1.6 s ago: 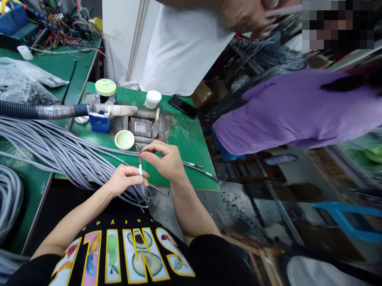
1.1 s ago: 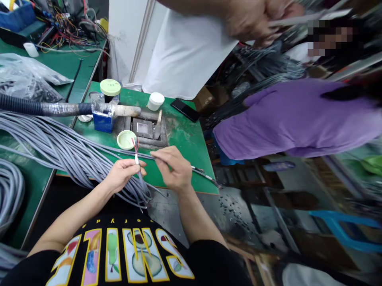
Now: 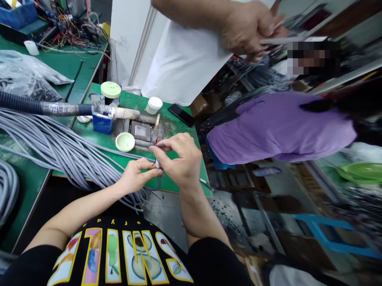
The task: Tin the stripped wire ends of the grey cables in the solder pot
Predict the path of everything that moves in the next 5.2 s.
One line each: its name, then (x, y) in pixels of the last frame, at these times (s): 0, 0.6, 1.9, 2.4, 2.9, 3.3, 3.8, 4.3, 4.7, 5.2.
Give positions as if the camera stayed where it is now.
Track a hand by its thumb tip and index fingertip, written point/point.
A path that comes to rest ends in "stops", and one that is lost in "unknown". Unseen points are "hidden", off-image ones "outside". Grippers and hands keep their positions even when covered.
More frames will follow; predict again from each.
grey cable with stripped coloured wire ends: (159, 176) (148, 174) (155, 176) (151, 176) (145, 172) (169, 159) (150, 154) (147, 155) (146, 155) (164, 138)
left hand: (166, 171)/(163, 176) (150, 160)/(150, 167) (159, 165)/(157, 170) (153, 164)/(154, 169) (143, 153)/(146, 159) (111, 140)/(116, 142) (107, 142)/(112, 147) stops
right hand: (152, 145)/(156, 150) (156, 158)/(146, 157) (153, 140)/(151, 148) (154, 137)/(153, 143) (149, 161)/(137, 160) (153, 140)/(147, 135) (134, 135)/(131, 136) (129, 136)/(127, 138) (129, 137)/(127, 138) (153, 118)/(151, 121)

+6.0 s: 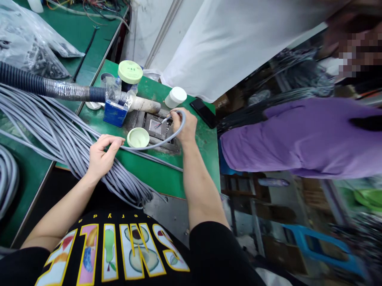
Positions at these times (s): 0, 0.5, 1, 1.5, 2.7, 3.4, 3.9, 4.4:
grey cable with stripped coloured wire ends: (177, 133) (196, 184) (173, 227) (171, 237) (178, 236) (167, 172) (165, 172) (168, 159)
left hand: (120, 139)/(124, 145) (139, 154)/(140, 154) (181, 208)/(167, 201) (178, 199)/(166, 189) (182, 196)/(169, 189) (147, 169)/(145, 169) stops
right hand: (173, 112)/(168, 114) (188, 153)/(184, 146) (173, 207)/(169, 203) (168, 208)/(158, 209) (178, 192)/(173, 193) (140, 137)/(139, 139) (137, 138)/(138, 138) (161, 127)/(162, 128)

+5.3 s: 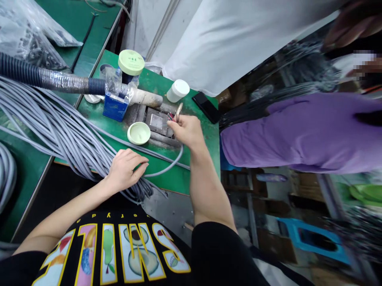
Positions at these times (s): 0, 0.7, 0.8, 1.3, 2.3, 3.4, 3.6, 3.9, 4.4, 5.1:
grey cable with stripped coloured wire ends: (178, 158) (180, 201) (181, 202) (178, 205) (182, 206) (179, 205) (177, 205) (174, 204) (174, 205) (173, 202)
left hand: (147, 163)/(148, 162) (158, 159)/(156, 158) (161, 160)/(157, 158) (165, 160)/(157, 156) (163, 162)/(159, 161) (161, 163)/(154, 156) (164, 162)/(155, 158) (162, 159)/(151, 157) (160, 158)/(151, 156) (155, 156)/(150, 152)
right hand: (168, 123)/(168, 128) (163, 160)/(160, 141) (163, 161)/(160, 142) (158, 163)/(156, 142) (162, 161)/(160, 163) (163, 159)/(163, 163) (158, 158)/(159, 163) (157, 157)/(157, 162) (153, 157)/(154, 160) (151, 153)/(153, 157)

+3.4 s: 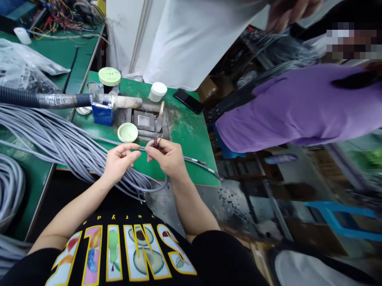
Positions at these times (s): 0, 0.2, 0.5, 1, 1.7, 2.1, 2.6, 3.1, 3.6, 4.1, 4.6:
grey cable with stripped coloured wire ends: (164, 184) (162, 185) (160, 184) (160, 184) (159, 183) (156, 182) (159, 167) (157, 162) (167, 151) (164, 148) (170, 152)
left hand: (143, 151)/(139, 148) (144, 149)/(140, 150) (142, 147)/(137, 150) (140, 146)/(137, 148) (138, 146)/(136, 146) (135, 145)/(134, 146) (145, 164)/(146, 164) (145, 165)/(146, 165) (137, 156)/(139, 158) stops
right hand: (144, 148)/(147, 152) (141, 148)/(143, 152) (140, 147)/(141, 152) (136, 147)/(140, 151) (135, 145)/(139, 149) (135, 143)/(137, 147) (131, 134)/(137, 139) (128, 135)/(128, 138) (147, 121)/(150, 125) (150, 123)/(152, 125) (153, 122)/(156, 125)

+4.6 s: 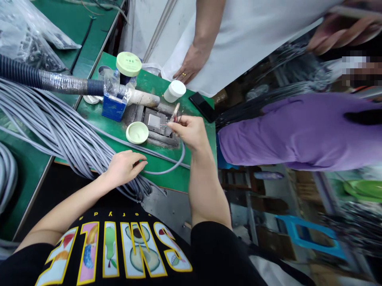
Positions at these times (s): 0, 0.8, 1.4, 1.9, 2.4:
grey cable with stripped coloured wire ends: (180, 160) (177, 206) (179, 208) (178, 205) (177, 204)
left hand: (145, 162)/(145, 162) (169, 166)/(159, 159) (171, 165)/(156, 166) (165, 160)/(153, 161) (163, 159)/(152, 160)
right hand: (168, 124)/(170, 128) (153, 164)/(155, 132) (151, 169)/(151, 140) (161, 160)/(162, 164) (160, 159)/(162, 163)

